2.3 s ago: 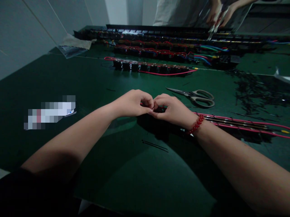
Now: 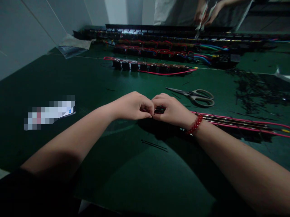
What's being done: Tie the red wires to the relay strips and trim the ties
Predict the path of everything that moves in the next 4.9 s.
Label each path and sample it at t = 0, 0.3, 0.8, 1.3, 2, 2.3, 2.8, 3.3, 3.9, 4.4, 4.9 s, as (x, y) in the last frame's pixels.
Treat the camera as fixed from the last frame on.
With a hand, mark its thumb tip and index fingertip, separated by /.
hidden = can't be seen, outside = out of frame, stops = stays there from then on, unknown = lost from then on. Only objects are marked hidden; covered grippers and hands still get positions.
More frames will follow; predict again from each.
black relay strip with red wires: (213, 123) (212, 123) (212, 123) (212, 123) (207, 122) (206, 122) (206, 125) (204, 124) (202, 121) (198, 120) (197, 121)
left hand: (148, 114)/(151, 116) (143, 112)/(150, 114) (148, 111)/(150, 111) (147, 111)/(149, 111) (146, 110)/(150, 110) (148, 111)/(151, 111) (149, 111)/(151, 112) (146, 112)/(149, 112) (138, 108)/(140, 101) (136, 111)/(138, 106) (136, 113)/(139, 106)
right hand: (152, 114)/(152, 114) (153, 112)/(153, 112) (154, 111)/(153, 111) (154, 112)/(154, 112) (157, 112)/(154, 112) (155, 130)/(155, 129) (154, 132)/(155, 134) (153, 129)/(154, 133) (150, 116)/(151, 118) (192, 97)/(198, 97) (195, 99)/(196, 99)

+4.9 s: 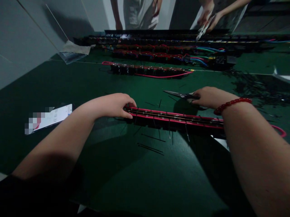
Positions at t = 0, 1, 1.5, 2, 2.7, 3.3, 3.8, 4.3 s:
black relay strip with red wires: (191, 124) (191, 123) (189, 125) (186, 125) stops
scissors with gray-black handles: (188, 96) (179, 96) (181, 113) (172, 119) stops
right hand: (192, 101)/(193, 101) (181, 110)/(181, 94) (183, 123)/(187, 123) (173, 125)/(187, 130) (174, 129)/(188, 129) (170, 125)/(189, 129) stops

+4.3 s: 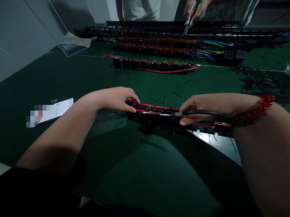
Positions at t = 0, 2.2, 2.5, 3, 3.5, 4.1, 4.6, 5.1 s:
black relay strip with red wires: (189, 122) (185, 119) (183, 118) (182, 118) (180, 118) (181, 119) (180, 118) (177, 115)
scissors with gray-black handles: (179, 115) (186, 112) (183, 111) (183, 112) (183, 112) (183, 112) (183, 112) (180, 115)
left hand: (136, 111)/(139, 105) (143, 109)/(141, 101) (145, 111)/(141, 102) stops
right hand: (176, 123)/(194, 124) (183, 116)/(193, 124) (183, 121)/(200, 125) (182, 119)/(199, 125) (183, 122)/(199, 125) (182, 120)/(197, 125) (181, 120)/(195, 124) (176, 123)/(193, 129)

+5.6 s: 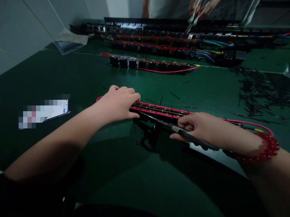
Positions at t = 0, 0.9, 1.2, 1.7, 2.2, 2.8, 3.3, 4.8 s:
black relay strip with red wires: (174, 117) (174, 116) (173, 116) (168, 114) (165, 113) stops
scissors with gray-black handles: (176, 128) (187, 122) (190, 123) (186, 124) (177, 124) (176, 124) (176, 124) (181, 129)
left hand: (139, 114)/(137, 103) (136, 108)/(139, 103) (133, 105)/(136, 102) (127, 101)/(128, 98) (144, 111)/(143, 100) (143, 112)/(143, 101) (142, 111)/(143, 101) (140, 108)/(143, 100)
right hand: (168, 138)/(184, 137) (182, 138)/(183, 128) (183, 137)/(185, 128) (179, 137)/(193, 138) (169, 134)/(188, 138) (168, 135)/(184, 135) (167, 133)/(182, 135) (174, 140)/(189, 137)

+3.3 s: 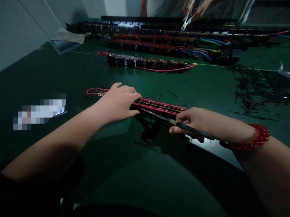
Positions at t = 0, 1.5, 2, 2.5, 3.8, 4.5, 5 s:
black relay strip with red wires: (162, 111) (161, 111) (161, 110) (159, 110) (156, 109) stops
scissors with gray-black handles: (173, 122) (178, 127) (181, 130) (185, 133) (182, 121) stops
left hand: (140, 110)/(141, 99) (138, 107)/(141, 99) (137, 105)/(140, 98) (134, 102)/(136, 98) (144, 111)/(145, 100) stops
right hand: (164, 131)/(180, 132) (171, 138)/(186, 135) unknown

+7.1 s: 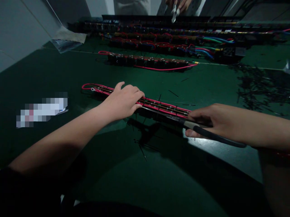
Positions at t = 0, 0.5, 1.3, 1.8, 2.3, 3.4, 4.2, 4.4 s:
black relay strip with red wires: (157, 108) (151, 107) (149, 107) stops
scissors with gray-black handles: hidden hidden (189, 121) (187, 122) (184, 121) (185, 121) (192, 126) (204, 125)
left hand: (140, 103)/(143, 98) (132, 101)/(134, 97) (141, 107)/(143, 97) (145, 111)/(144, 99) stops

